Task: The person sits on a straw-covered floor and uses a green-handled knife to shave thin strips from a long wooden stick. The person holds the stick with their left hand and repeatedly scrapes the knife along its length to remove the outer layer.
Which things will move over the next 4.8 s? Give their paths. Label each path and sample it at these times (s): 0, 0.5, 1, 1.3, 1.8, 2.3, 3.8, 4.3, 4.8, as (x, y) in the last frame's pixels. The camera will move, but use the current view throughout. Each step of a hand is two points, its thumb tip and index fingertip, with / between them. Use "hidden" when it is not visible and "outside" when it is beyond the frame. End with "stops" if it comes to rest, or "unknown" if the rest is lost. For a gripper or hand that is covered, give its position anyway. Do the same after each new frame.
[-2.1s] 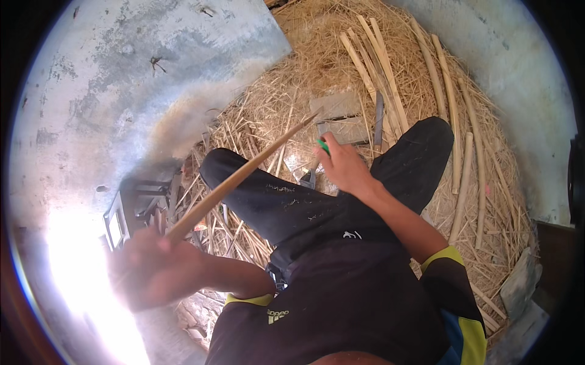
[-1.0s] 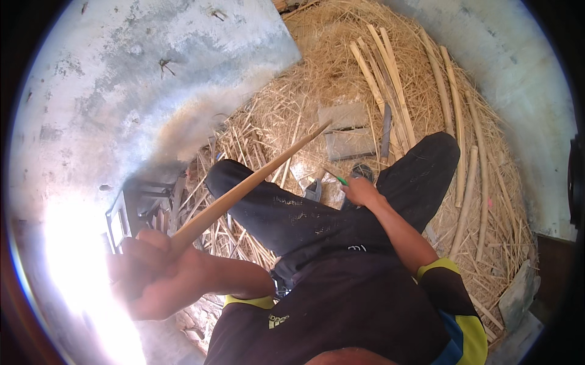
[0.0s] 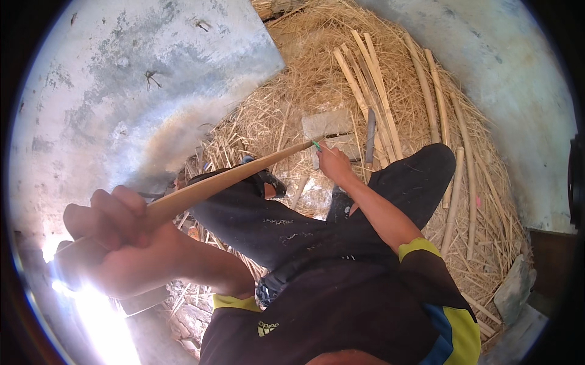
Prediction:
long tapered wooden stick: (224, 180) (215, 161) (206, 155) (207, 156) (207, 162) (209, 161) (252, 268) (252, 249) (251, 250)
green-handled knife: (315, 144) (313, 143) (316, 142) (323, 142) (311, 141) (322, 144) (281, 243) (273, 223) (266, 234)
left hand: (51, 270)/(97, 255) (67, 178)/(81, 224) (47, 193)/(67, 194) (55, 193)/(70, 212) (56, 202)/(71, 220) (53, 205)/(70, 218) outside/(200, 350) (162, 361)/(184, 346) outside/(189, 346)
right hand: (319, 152)/(322, 149) (316, 152)/(322, 150) (321, 150)/(327, 148) (326, 149)/(332, 146) (313, 151)/(319, 149) (329, 152)/(331, 149) (291, 258)/(298, 246) (288, 237)/(296, 226) (286, 245)/(291, 232)

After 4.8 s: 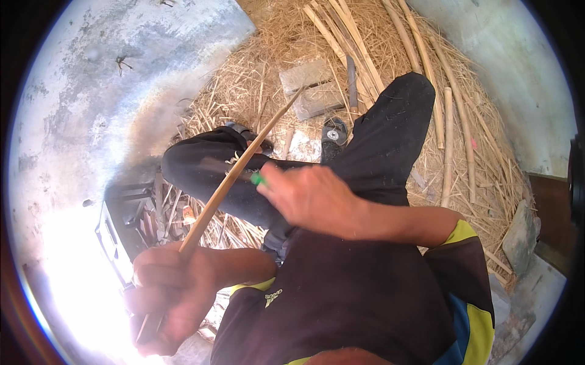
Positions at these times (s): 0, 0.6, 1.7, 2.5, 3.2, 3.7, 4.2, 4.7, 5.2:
long tapered wooden stick: (229, 181) (220, 192) (225, 185) (234, 175) (215, 189) (219, 189) (201, 196) (209, 195) (218, 182)
green-handled knife: (250, 176) (246, 177) (280, 155) (267, 148) (287, 139) (269, 143) (267, 135) (296, 114) (313, 106)
left hand: (146, 347)/(167, 314) (148, 348)/(147, 317) (134, 344)/(160, 304) (132, 343)/(158, 309) (139, 342)/(155, 307) (149, 349)/(158, 315) (119, 318)/(143, 287) (128, 328)/(143, 293) (134, 334)/(153, 304)
right hand: (275, 185)/(279, 171) (267, 188)/(278, 179) (287, 168)/(299, 160) (288, 160)/(293, 147) (296, 155)/(299, 144) (280, 154)/(285, 143) (283, 145)/(288, 135) (306, 123)/(307, 117) (320, 113)/(322, 109)

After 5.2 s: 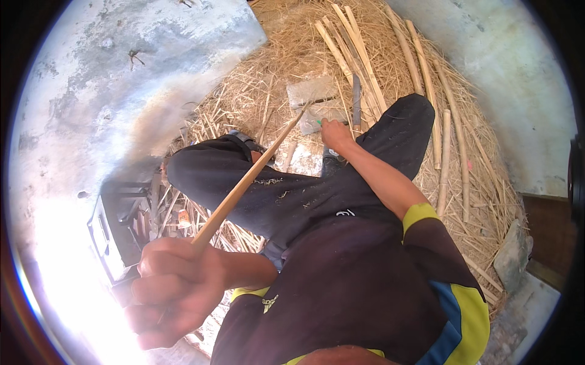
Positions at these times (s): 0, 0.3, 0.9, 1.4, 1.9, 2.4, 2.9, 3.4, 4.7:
long tapered wooden stick: (240, 187) (237, 177) (238, 163) (224, 156) (226, 180) (243, 188) (241, 194) (238, 196) (230, 190)
green-handled knife: (318, 121) (319, 122) (314, 106) (319, 106) (268, 168) (260, 186) (261, 197) (256, 199) (250, 190)
left hand: (142, 336)/(164, 306) (125, 328)/(150, 296) (122, 324)/(101, 277) (90, 298)/(100, 263) (149, 354)/(155, 304) (166, 364)/(176, 321) (167, 362)/(185, 323) outside/(184, 329) (164, 341)/(187, 304)
right hand: (324, 129)/(326, 125) (325, 127)/(328, 125) (320, 112)/(321, 113) (323, 113)/(326, 114) (280, 194)/(287, 182) (280, 195)/(290, 184) (280, 198)/(289, 188) (270, 215)/(275, 204) (273, 206)/(280, 201)

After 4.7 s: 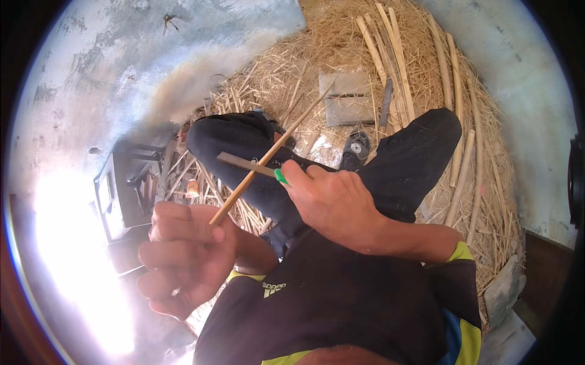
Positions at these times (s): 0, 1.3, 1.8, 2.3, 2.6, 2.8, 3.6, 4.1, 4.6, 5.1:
long tapered wooden stick: (256, 169) (255, 166) (260, 151) (252, 161) (272, 152) (255, 157) (262, 154) (258, 153) (260, 149) (246, 141)
green-handled knife: (271, 172) (308, 144) (291, 130) (307, 117) (307, 117) (306, 117) (269, 163) (278, 154) (320, 116) (333, 108)
left hand: (158, 315)/(190, 280) (147, 307)/(184, 271) (137, 296)/(171, 266) (135, 291)/(175, 260) (141, 291)/(178, 264) (132, 290)/(175, 261) (142, 297)/(181, 266) (135, 287)/(172, 260) (131, 276)/(168, 257) (115, 237)/(147, 234)
right hand: (292, 193)/(300, 189) (313, 161)/(320, 155) (309, 145)/(313, 134) (329, 124)/(333, 119) (370, 118)/(373, 116) (309, 125)/(314, 124) (286, 170)/(298, 164) (294, 156)/(304, 153) (313, 124)/(320, 121) (326, 119)/(333, 117)

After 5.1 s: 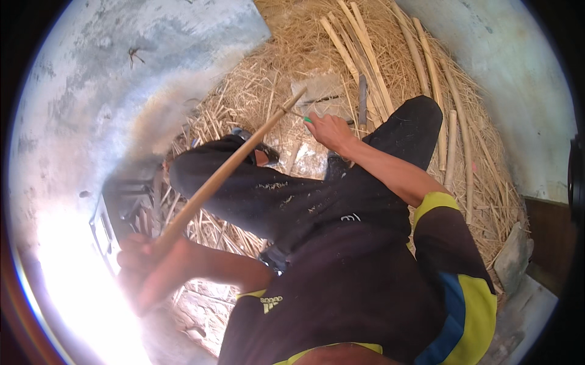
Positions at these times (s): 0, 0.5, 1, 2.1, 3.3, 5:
long tapered wooden stick: (219, 177) (225, 184) (234, 207) (223, 247) (226, 231) (227, 193)
green-handled knife: (303, 118) (300, 118) (273, 178) (233, 259) (253, 225) (286, 145)
left hand: (120, 294)/(148, 286) (136, 321)/(165, 299) (180, 361)/(204, 316) (171, 354)/(180, 325) (165, 342)/(178, 311) (145, 334)/(173, 311)
right hand: (299, 130)/(306, 126) (301, 122)/(310, 121) (280, 204)/(293, 195) (258, 272)/(270, 257) (267, 222)/(278, 209) (286, 160)/(294, 152)

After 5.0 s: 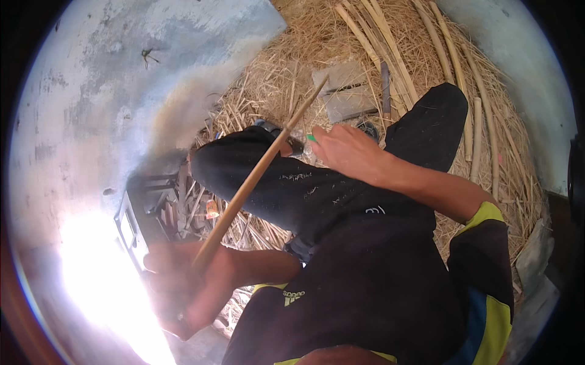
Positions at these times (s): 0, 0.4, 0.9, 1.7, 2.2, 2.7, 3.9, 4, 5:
long tapered wooden stick: (247, 187) (252, 178) (260, 165) (253, 183) (250, 186) (249, 186) (244, 184) (244, 178) (246, 178)
green-handled knife: (308, 136) (291, 143) (287, 145) (281, 150) (289, 159) (289, 143) (284, 139) (291, 131) (309, 116)
left hand: (160, 323)/(189, 302) (153, 316)/(184, 301) (148, 307)/(181, 296) (171, 334)/(190, 308) (160, 318)/(183, 294) (160, 319)/(185, 295) (156, 309)/(180, 289) (151, 299)/(178, 281) (148, 291)/(174, 278)
right hand: (309, 152)/(317, 143) (303, 144)/(312, 138) (352, 117)/(358, 117) (296, 154)/(311, 154) (302, 156)/(311, 161) (301, 143)/(315, 149) (300, 137)/(313, 140) (307, 128)/(321, 134) (309, 124)/(323, 127)

